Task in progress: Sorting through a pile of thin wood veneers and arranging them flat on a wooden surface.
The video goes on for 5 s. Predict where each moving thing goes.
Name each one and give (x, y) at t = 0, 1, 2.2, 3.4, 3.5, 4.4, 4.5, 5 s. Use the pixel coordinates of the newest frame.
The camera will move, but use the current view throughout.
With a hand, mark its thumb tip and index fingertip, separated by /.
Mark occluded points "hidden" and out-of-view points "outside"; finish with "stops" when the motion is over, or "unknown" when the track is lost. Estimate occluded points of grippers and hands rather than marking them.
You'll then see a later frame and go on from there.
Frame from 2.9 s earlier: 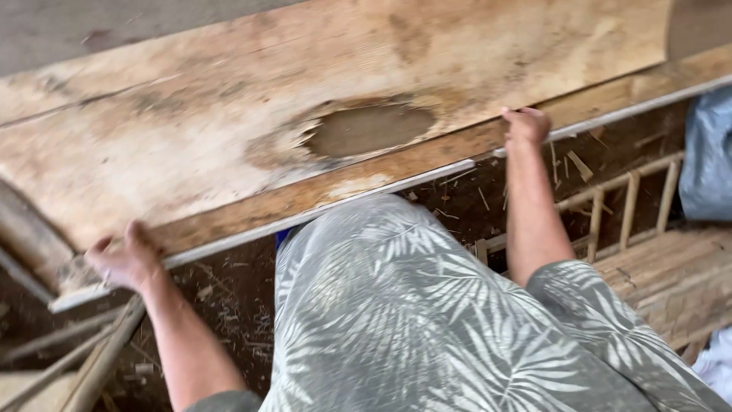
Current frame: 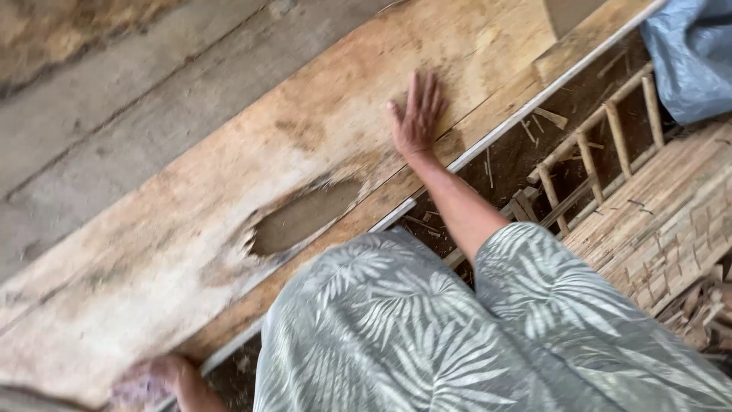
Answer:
wide pale veneer sheet with hole: (286, 177) (246, 181) (216, 205) (231, 189) (232, 192) (224, 191) (229, 192) (262, 170)
left hand: (153, 370)/(139, 364) (165, 339)/(114, 376) (158, 350)/(113, 380) (206, 313)/(140, 340) (205, 316)/(140, 339) (189, 320)/(115, 365) (195, 316)/(120, 355) (181, 322)/(126, 343)
right hand: (391, 105)/(418, 69) (310, 181)/(320, 139) (231, 300)/(198, 258) (158, 159)/(149, 151) (157, 160)/(141, 158) (156, 178)/(132, 170) (168, 173)/(136, 154) (371, 127)/(390, 91)

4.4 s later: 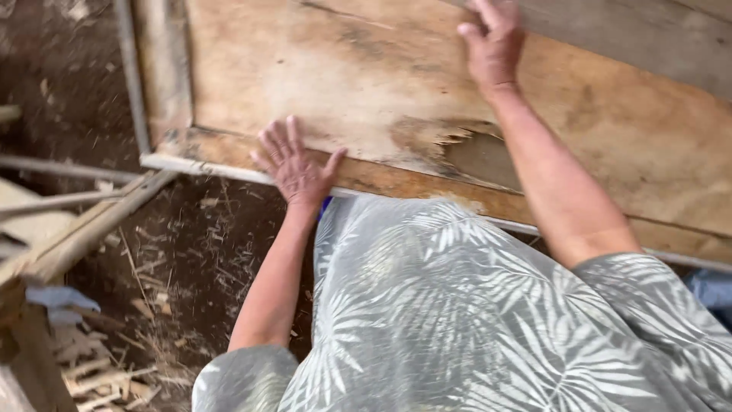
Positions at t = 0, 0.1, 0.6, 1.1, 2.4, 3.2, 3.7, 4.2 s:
wide pale veneer sheet with hole: (480, 92) (480, 95) (496, 105) (504, 113) (533, 128) (538, 123) (520, 119) (513, 105)
left hand: (349, 147)/(289, 120) (347, 147)/(285, 115) (335, 141)/(277, 108) (352, 134)/(304, 90) (408, 121)/(352, 96) (473, 136)/(425, 102) (450, 122)/(418, 88) (457, 129)/(420, 95)
right hand: (464, 29)/(467, 4) (485, 37)/(501, 0) (602, 164)/(638, 156) (575, 181)/(632, 163) (686, 153)/(700, 148) outside unknown

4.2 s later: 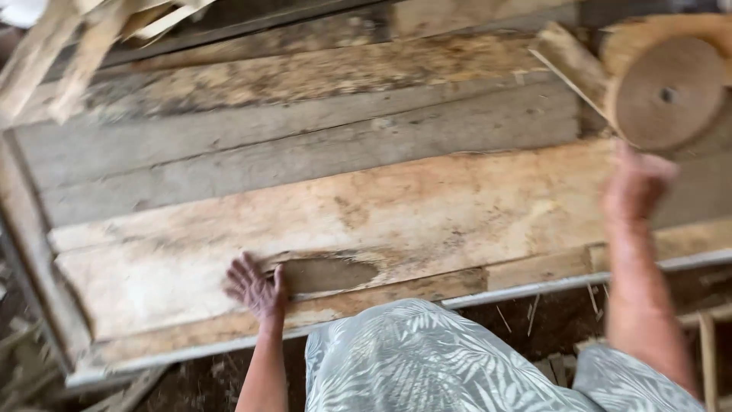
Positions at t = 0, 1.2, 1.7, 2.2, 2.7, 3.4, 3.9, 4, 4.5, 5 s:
left hand: (277, 266)/(239, 256) (278, 265)/(238, 254) (275, 265)/(236, 253) (273, 267)/(235, 254) (236, 291)/(224, 267) (226, 351)/(232, 348) (158, 343)/(168, 333) (133, 323)/(142, 308) (108, 224)/(103, 207) (161, 229)/(137, 206)
right hand: (615, 144)/(613, 146) (553, 176)/(564, 181) (540, 179)/(553, 179) (492, 185)/(509, 176) (352, 223)/(359, 205) (268, 262)/(275, 240) (241, 251)/(246, 232) (216, 245)/(224, 226) outside/(6, 55) outside

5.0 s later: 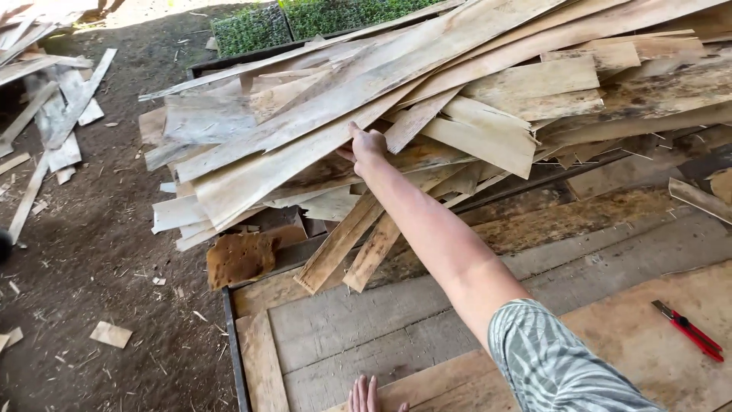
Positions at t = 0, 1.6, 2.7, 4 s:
bunch of long tan veneer strips: (400, 78) (400, 211) (421, 198) (430, 147)
long golden veneer strip: hidden (381, 95) (381, 95) (363, 78)
left hand: (407, 396)/(372, 374) outside/(265, 393) outside/(272, 401) (349, 266)/(364, 267)
right hand: (351, 125)/(352, 134) (442, 158)/(480, 151) (486, 161)/(508, 152) (364, 104)/(359, 101)

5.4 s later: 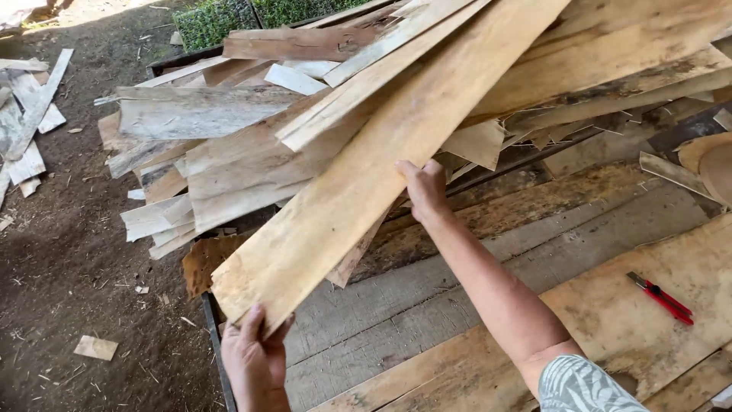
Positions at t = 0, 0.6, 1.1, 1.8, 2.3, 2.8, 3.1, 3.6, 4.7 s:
long golden veneer strip: (417, 120) (441, 132) (429, 135) (433, 126) (442, 123) (499, 221) (545, 303) (539, 336) (518, 310)
left hand: (256, 307)/(252, 306) (305, 340)/(283, 326) (302, 331)/(287, 314) (325, 328)/(313, 328) (351, 328)/(328, 309) (323, 377)/(314, 357) outside outside outside/(333, 408)
right hand: (397, 169)/(417, 181) (425, 172)/(453, 164) (424, 165)/(457, 153) (438, 145)/(442, 131) (462, 128)/(468, 109) (557, 214)/(569, 180) (548, 296)/(566, 279) (507, 345)/(499, 334) (493, 329)/(491, 324)

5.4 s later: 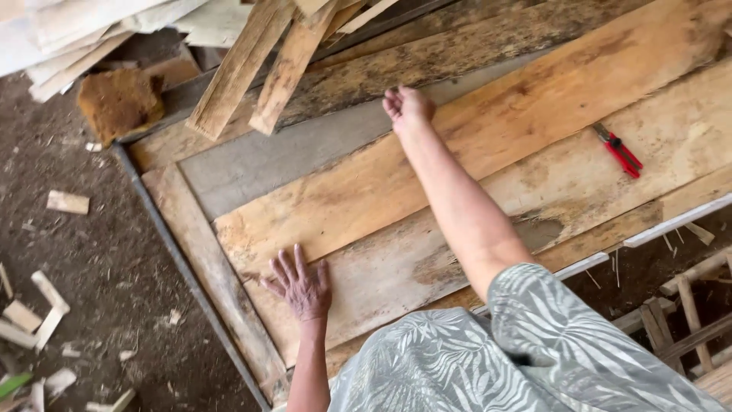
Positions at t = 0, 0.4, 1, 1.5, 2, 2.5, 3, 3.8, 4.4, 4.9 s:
long golden veneer strip: (480, 137) (480, 141) (484, 138) (483, 123) (483, 123) (483, 123) (483, 123) (492, 130) (455, 115) (424, 114)
dark mottled veneer strip: (440, 59) (453, 57) (461, 69) (455, 60) (440, 64) (453, 79) outside outside hidden hidden
left hand: (324, 262)/(296, 245) (324, 264)/(294, 247) (324, 262)/(294, 244) (316, 198)/(316, 171) (339, 143)/(327, 140) (360, 133)/(344, 115) (349, 122)/(323, 89) (338, 196)/(300, 169) (321, 204)/(287, 182) (312, 207)/(280, 189)
right hand: (404, 86)/(403, 91) (414, 74)/(417, 78) (431, 84)/(439, 92) (418, 76)/(423, 84) (407, 85)/(410, 91) (356, 143)/(358, 146) outside (509, 163)/(531, 165) (523, 134)/(539, 134) (520, 110)/(529, 108)

